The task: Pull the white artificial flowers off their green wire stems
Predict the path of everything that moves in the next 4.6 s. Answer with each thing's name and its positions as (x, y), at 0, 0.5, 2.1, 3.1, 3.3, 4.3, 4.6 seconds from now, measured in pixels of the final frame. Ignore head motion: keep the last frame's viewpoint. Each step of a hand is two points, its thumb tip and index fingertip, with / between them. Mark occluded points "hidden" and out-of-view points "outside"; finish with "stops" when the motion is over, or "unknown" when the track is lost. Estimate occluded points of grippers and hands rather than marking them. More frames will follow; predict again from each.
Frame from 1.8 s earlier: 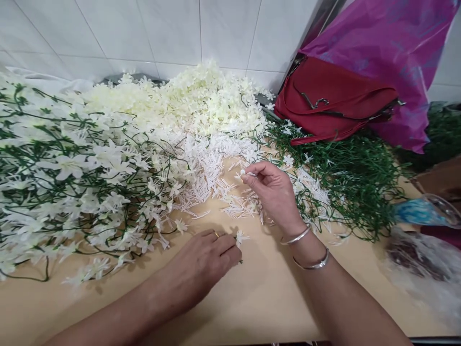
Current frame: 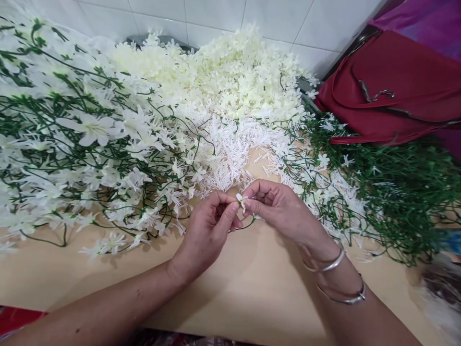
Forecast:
small white flower: hidden hidden hidden (233, 204) (235, 206) (229, 199) (229, 193)
thin white plastic stamen: hidden hidden (259, 175) (247, 185) (270, 168) (258, 155) (238, 197)
left hand: (238, 203)/(236, 212) (243, 200)/(239, 203) (150, 164)/(69, 68) (235, 204)/(233, 200) (235, 208)/(234, 205) (230, 196)/(230, 191) (230, 194)/(231, 191)
right hand: (239, 202)/(245, 205) (255, 195)/(246, 186) (264, 174)/(266, 180) (253, 184)/(251, 189) (278, 169)/(272, 171) (264, 154)/(256, 159) (248, 196)/(240, 198)

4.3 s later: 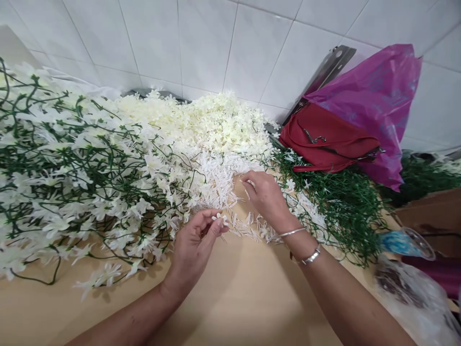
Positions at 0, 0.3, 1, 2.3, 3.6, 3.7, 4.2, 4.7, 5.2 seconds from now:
small white flower: (220, 220) (220, 215) (231, 224) (274, 202) (282, 196) (282, 195) (270, 196) (264, 200) (259, 201)
green wire stem: hidden hidden hidden hidden hidden (274, 160) (232, 239) (218, 239) (230, 236)
thin white plastic stamen: (241, 183) (227, 218) hidden hidden hidden hidden hidden hidden hidden
left hand: (221, 218)/(220, 213) (221, 216)/(221, 213) (227, 228)/(235, 221) (238, 227)/(241, 219) (270, 149)/(266, 153) (270, 146)/(263, 152) (252, 234)/(239, 234) (235, 238)/(242, 210) (232, 242)/(225, 239)
right hand: (245, 182)/(240, 186) (236, 217)/(229, 219) (237, 221)/(239, 209) (275, 201)/(277, 207) (286, 194)/(287, 198) (285, 195)/(286, 198) (272, 195)/(274, 198) (264, 199)/(267, 199) (260, 201)/(263, 201)

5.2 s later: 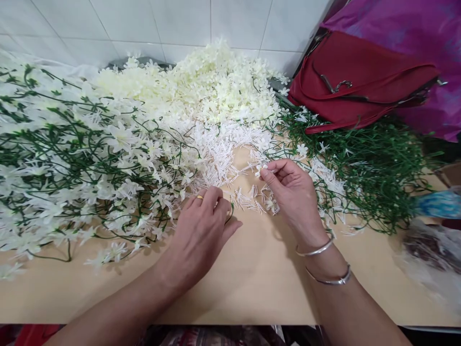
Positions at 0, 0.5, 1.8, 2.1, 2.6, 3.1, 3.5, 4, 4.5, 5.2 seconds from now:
small white flower: (260, 171) (249, 187) (236, 198) (234, 199) (235, 198) (234, 198) (233, 197) (235, 196) (234, 199) (246, 198)
green wire stem: (230, 210) (228, 218) (224, 225) (223, 224) (226, 225) (223, 227) (224, 225) (225, 227) (223, 225) (228, 223)
left hand: (233, 217)/(225, 214) (226, 196)/(228, 193) (230, 202)/(230, 206) (229, 199)/(230, 205) (230, 198)/(232, 201) (229, 199)/(230, 207) (229, 200)/(229, 208) (229, 199)/(230, 206) (229, 200)/(231, 207) (228, 204)/(234, 188)
right hand: (261, 170)/(265, 170) (249, 183)/(248, 187) (233, 196)/(240, 198) (231, 196)/(237, 199) (235, 195)/(237, 194) (231, 194)/(237, 198) (230, 193)/(237, 199) (232, 194)/(237, 197) (231, 196)/(237, 198) (250, 166)/(246, 172)

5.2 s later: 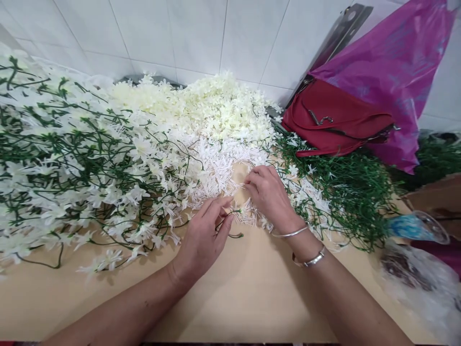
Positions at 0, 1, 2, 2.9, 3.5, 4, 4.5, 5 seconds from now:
small white flower: (245, 210) (255, 213) (248, 234) hidden hidden hidden hidden hidden
green wire stem: (228, 234) (231, 222) (233, 224) hidden hidden (243, 171) stops
thin white plastic stamen: (241, 185) (250, 189) (252, 190) (279, 178) (277, 177) (254, 191) hidden hidden
left hand: (228, 215)/(235, 200) (228, 200)/(229, 201) (235, 220)/(239, 222) (250, 161)/(260, 161) (262, 153)/(263, 156) (254, 186)/(250, 187) (252, 189)/(249, 189) (251, 190)/(248, 190)
right hand: (249, 181)/(245, 186) (257, 190)/(254, 190) (254, 194)/(259, 197) (280, 178)/(278, 179) (280, 177)/(277, 179) (259, 191)/(257, 193) (254, 191)/(253, 194) (255, 192)/(254, 196)

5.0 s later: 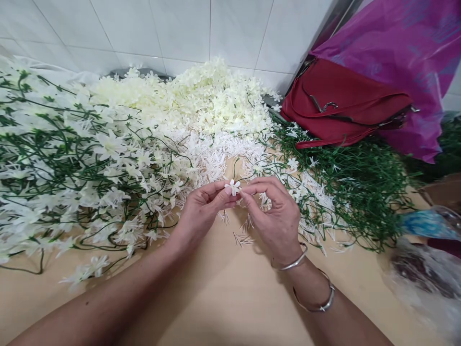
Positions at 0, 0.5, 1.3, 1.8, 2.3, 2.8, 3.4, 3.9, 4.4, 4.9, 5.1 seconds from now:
small white flower: (233, 187) (235, 191) (235, 189) (236, 189) (236, 188) (237, 191) stops
left hand: (238, 188)/(238, 188) (237, 196)/(244, 187) (237, 194)/(242, 186) (236, 193)/(233, 192) (233, 192)/(232, 192) (235, 193)/(236, 194) (237, 193)/(238, 196) (243, 195)/(242, 196) (242, 193)/(241, 195) stops
right hand: (245, 191)/(243, 194) (243, 192)/(240, 196) (242, 191)/(237, 193) (237, 192)/(240, 194) (238, 192)/(238, 197) (237, 193)/(240, 198) (237, 195)/(243, 197) (239, 192)/(244, 186) (239, 192)/(239, 195) (240, 193)/(238, 195) (245, 191)/(240, 194)

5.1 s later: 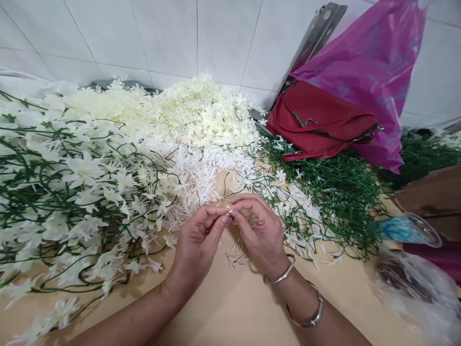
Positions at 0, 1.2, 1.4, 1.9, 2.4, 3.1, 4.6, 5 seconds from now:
small white flower: hidden hidden hidden hidden hidden (227, 286) (219, 277) (218, 278)
green wire stem: (225, 182) (225, 182) (225, 182) (230, 177) (233, 177) (204, 276) (200, 278) (199, 278)
small white flower: (230, 212) (232, 210) (238, 203) (251, 193) (259, 192) (242, 209) (214, 246) (213, 247)
left hand: (231, 217)/(230, 216) (229, 213)/(234, 212) (221, 204)/(220, 194) (222, 175)/(224, 177) (222, 177)/(225, 177) (224, 245)/(223, 240) (209, 247)/(210, 254) (208, 246)/(208, 252)
right hand: (236, 209)/(232, 213) (236, 207)/(234, 210) (243, 201)/(244, 203) (256, 194)/(257, 195) (260, 192)/(262, 192) (239, 210)/(244, 203) (206, 250)/(219, 246) (207, 246)/(215, 241)

